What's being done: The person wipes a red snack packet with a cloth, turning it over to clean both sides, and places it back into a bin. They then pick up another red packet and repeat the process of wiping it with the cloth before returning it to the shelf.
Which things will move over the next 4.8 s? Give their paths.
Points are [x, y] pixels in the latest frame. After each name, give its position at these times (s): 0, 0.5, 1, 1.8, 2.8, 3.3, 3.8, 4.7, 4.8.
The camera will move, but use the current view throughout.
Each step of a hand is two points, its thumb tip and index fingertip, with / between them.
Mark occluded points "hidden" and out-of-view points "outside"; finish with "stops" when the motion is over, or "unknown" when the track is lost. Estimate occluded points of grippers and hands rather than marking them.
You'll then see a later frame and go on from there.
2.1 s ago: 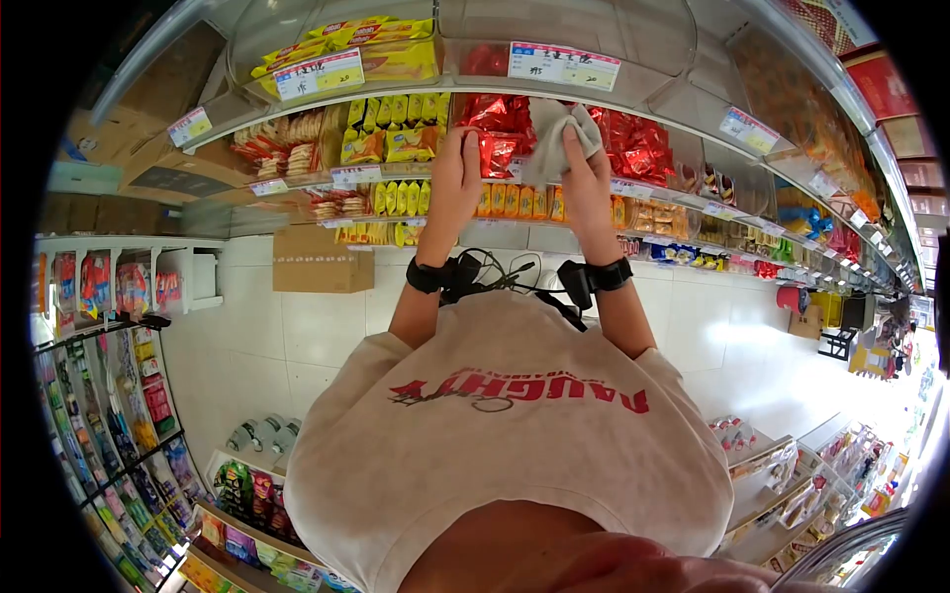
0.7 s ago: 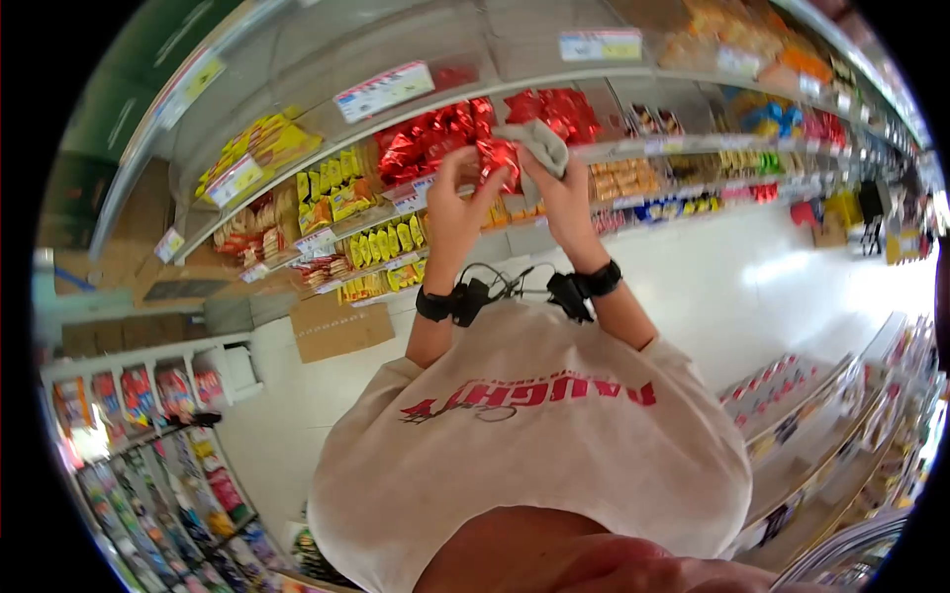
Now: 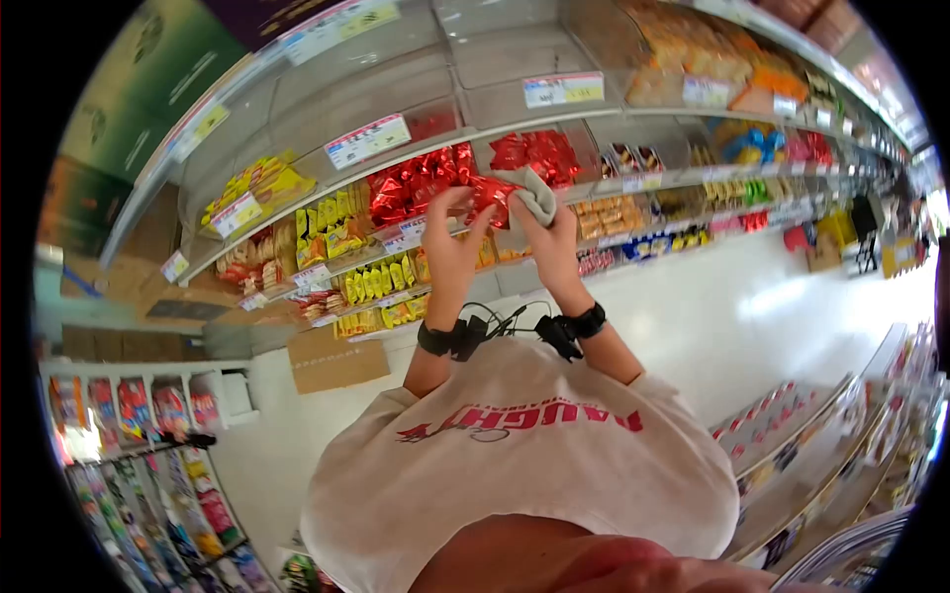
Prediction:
grey cloth: [530, 196] [495, 209] [523, 208] [524, 234] [553, 239] [549, 225] [543, 238] [544, 215] [528, 225]
red snack packet: [491, 200] [470, 215] [485, 229] [485, 221] [500, 231] [494, 224] [506, 242] [503, 227] [507, 233]
left hand: [491, 209]/[467, 188] [487, 223]/[476, 203] [485, 226]/[483, 219] [472, 213]/[474, 217] [491, 223]/[488, 213] [488, 223]/[478, 213] [500, 235]/[496, 226] [500, 214]/[487, 216] [507, 217]/[493, 221]
right hand: [516, 200]/[517, 182] [486, 221]/[481, 195] [501, 209]/[503, 194] [508, 233]/[504, 220] [531, 238]/[528, 236] [526, 237]/[525, 231] [528, 241]/[528, 226] [565, 197]/[553, 190] [551, 204]/[534, 194]

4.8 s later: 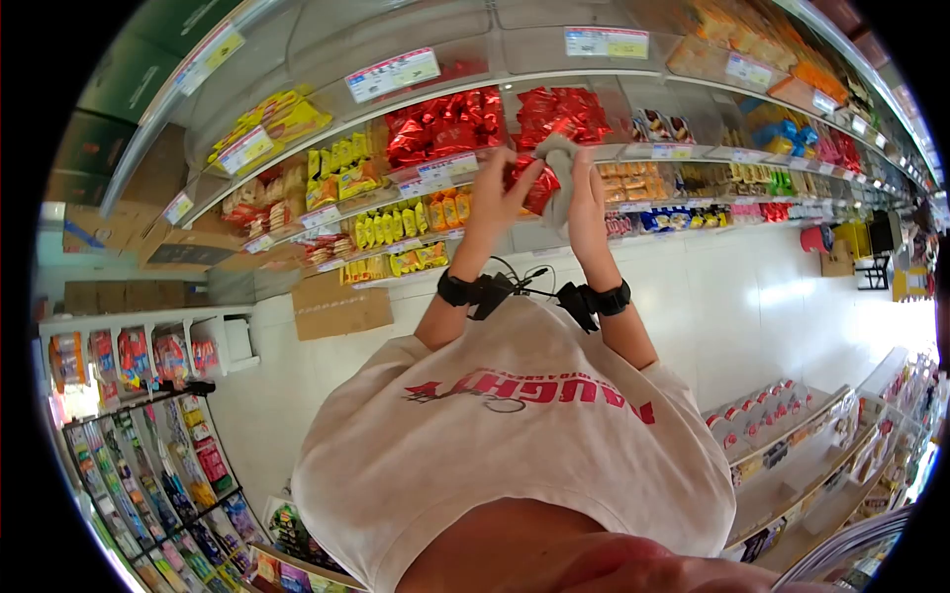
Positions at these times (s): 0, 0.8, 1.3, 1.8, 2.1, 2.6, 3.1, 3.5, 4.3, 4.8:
grey cloth: [557, 175] [581, 163] [597, 187] [612, 193] [588, 198] [543, 193] [572, 196] [570, 229] [561, 240] [620, 174]
red snack packet: [533, 182] [540, 188] [572, 218] [584, 215] [565, 209] [511, 198] [533, 215] [523, 196] [539, 190] [537, 199]
left hand: [535, 165]/[520, 168] [532, 167]/[524, 168] [575, 183]/[569, 183] [591, 194]/[578, 191] [556, 190]/[549, 188] [499, 177]/[500, 187] [532, 198]/[530, 179] [521, 180]/[513, 162] [533, 180]/[526, 167] [525, 188]/[526, 187]
right hand: [584, 156]/[565, 145] [596, 156]/[578, 149] [586, 183]/[583, 182] [599, 195]/[593, 195] [588, 186]/[571, 180] [531, 204]/[527, 198] [555, 198]/[553, 190] [551, 200]/[548, 200] [567, 202]/[551, 207] [622, 179]/[620, 163]

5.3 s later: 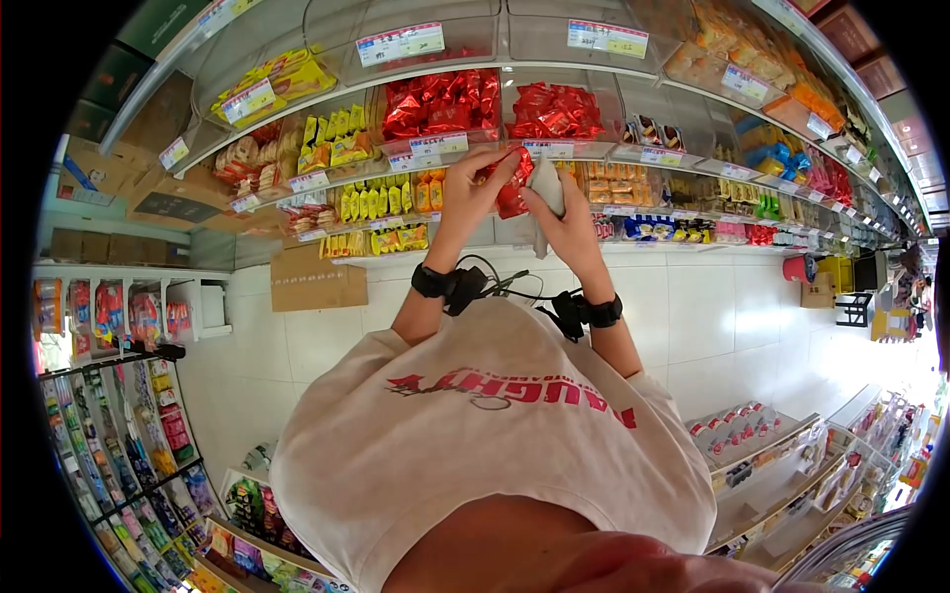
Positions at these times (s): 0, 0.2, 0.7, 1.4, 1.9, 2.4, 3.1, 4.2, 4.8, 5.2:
grey cloth: [545, 196] [558, 191] [589, 166] [568, 178] [503, 171] [448, 201] [555, 146] [558, 133] [550, 116] [490, 154]
red snack packet: [512, 182] [522, 172] [538, 178] [530, 206] [469, 197] [435, 222] [520, 168] [557, 106] hidden hidden
left hand: [516, 163]/[515, 156] [522, 166]/[521, 152] [534, 187]/[530, 165] [527, 204]/[528, 192] [474, 194]/[475, 190] [433, 201]/[435, 198] [514, 144]/[520, 145] [550, 117]/[547, 112] [507, 126]/[502, 111] [458, 141]/[456, 131]
right hand: [526, 195]/[538, 174] [540, 186]/[549, 170] [572, 170]/[569, 155] [548, 179]/[556, 173] [479, 182]/[495, 162] [439, 217]/[444, 180] [534, 155]/[551, 135] [559, 141]/[565, 119] [564, 99]/[545, 109] [507, 141]/[496, 145]

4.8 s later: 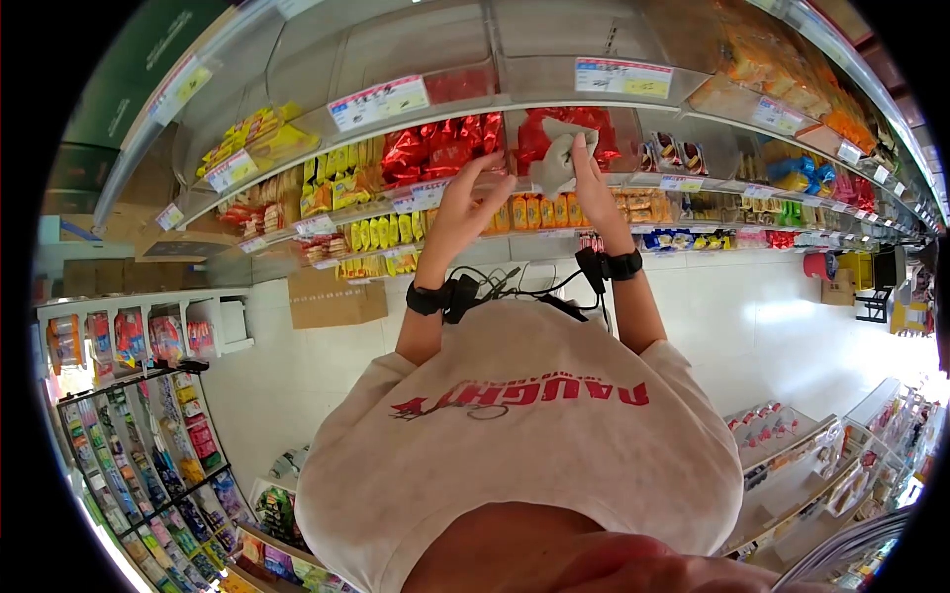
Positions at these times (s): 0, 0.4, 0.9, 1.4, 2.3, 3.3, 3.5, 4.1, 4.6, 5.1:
grey cloth: [560, 157] [495, 210] [427, 231] [451, 227] [511, 223] [535, 233] [508, 191] [447, 200] [441, 176] [462, 192]
left hand: [511, 183]/[505, 160] [459, 201]/[457, 187] [402, 204]/[402, 198] [447, 208]/[447, 182] [470, 178]/[469, 169] [478, 206]/[476, 190] [469, 208]/[489, 210] [412, 191]/[423, 185] [436, 174]/[432, 155] [417, 169]/[414, 150]
right hand: [574, 140]/[554, 146] [513, 194]/[502, 191] [448, 231]/[452, 208] [460, 218]/[469, 195] [574, 206]/[581, 201] [531, 220]/[541, 202] [507, 215]/[516, 194] [444, 214]/[449, 194] [444, 200]/[454, 176] [467, 187]/[465, 176]

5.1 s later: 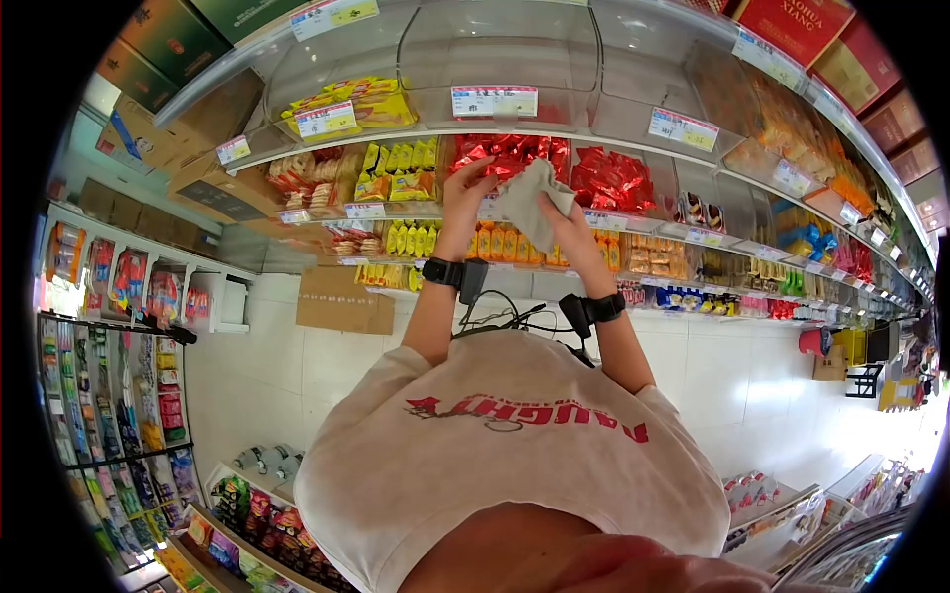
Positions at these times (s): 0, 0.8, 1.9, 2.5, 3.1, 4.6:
grey cloth: [531, 202] [562, 212] [568, 208] [602, 209] [607, 217] [603, 227]
red snack packet: [497, 169] [529, 182] [540, 219] [551, 207] [567, 215] [568, 224]
left hand: [495, 174]/[493, 158] [510, 183]/[503, 163] [549, 215]/[542, 193] [541, 204]/[541, 194] [573, 215]/[569, 204] [572, 217]/[563, 194]
right hand: [540, 196]/[535, 189] [572, 201]/[566, 193] [561, 221]/[570, 202] [601, 212]/[591, 207] [599, 209]/[594, 197] [593, 217]/[592, 200]

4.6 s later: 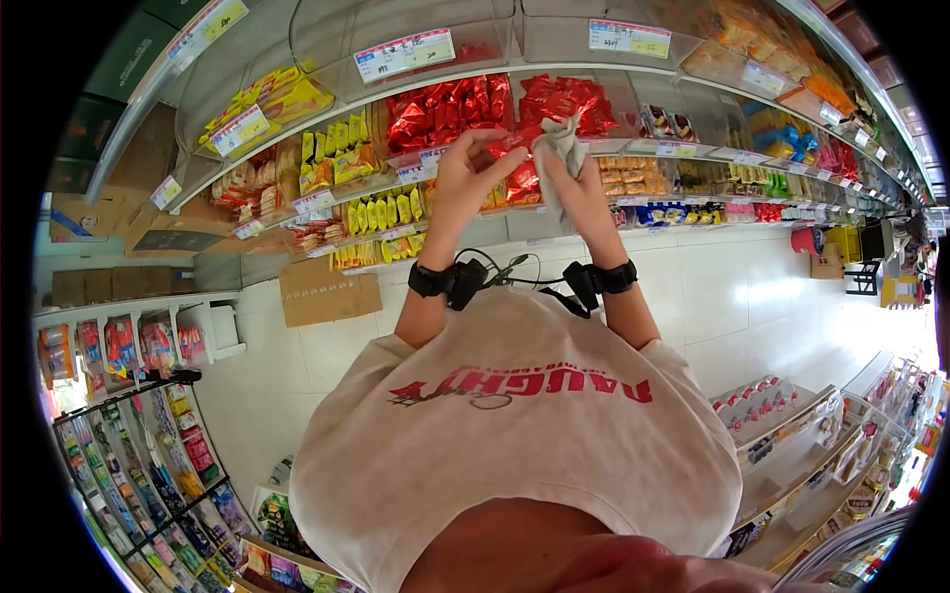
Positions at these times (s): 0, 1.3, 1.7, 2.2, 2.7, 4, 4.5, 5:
grey cloth: [560, 160] [556, 147] [569, 153] [560, 153] [530, 157] [483, 168] [596, 141] [661, 143]
red snack packet: [520, 165] [515, 151] [525, 166] [529, 127] [500, 154] [443, 175] [548, 153] [624, 148]
left hand: [521, 157]/[507, 133] [516, 150]/[513, 142] [523, 158]/[523, 151] [517, 143]/[507, 128] [492, 140]/[500, 134] [444, 186]/[441, 166] [535, 166]/[536, 159] [619, 155]/[616, 148]
right hand: [546, 151]/[542, 133] [568, 131]/[546, 134] [565, 136]/[552, 132] [541, 160]/[542, 141] [525, 161]/[517, 151] [475, 153]/[473, 155] [574, 133]/[571, 129] [648, 136]/[642, 137]

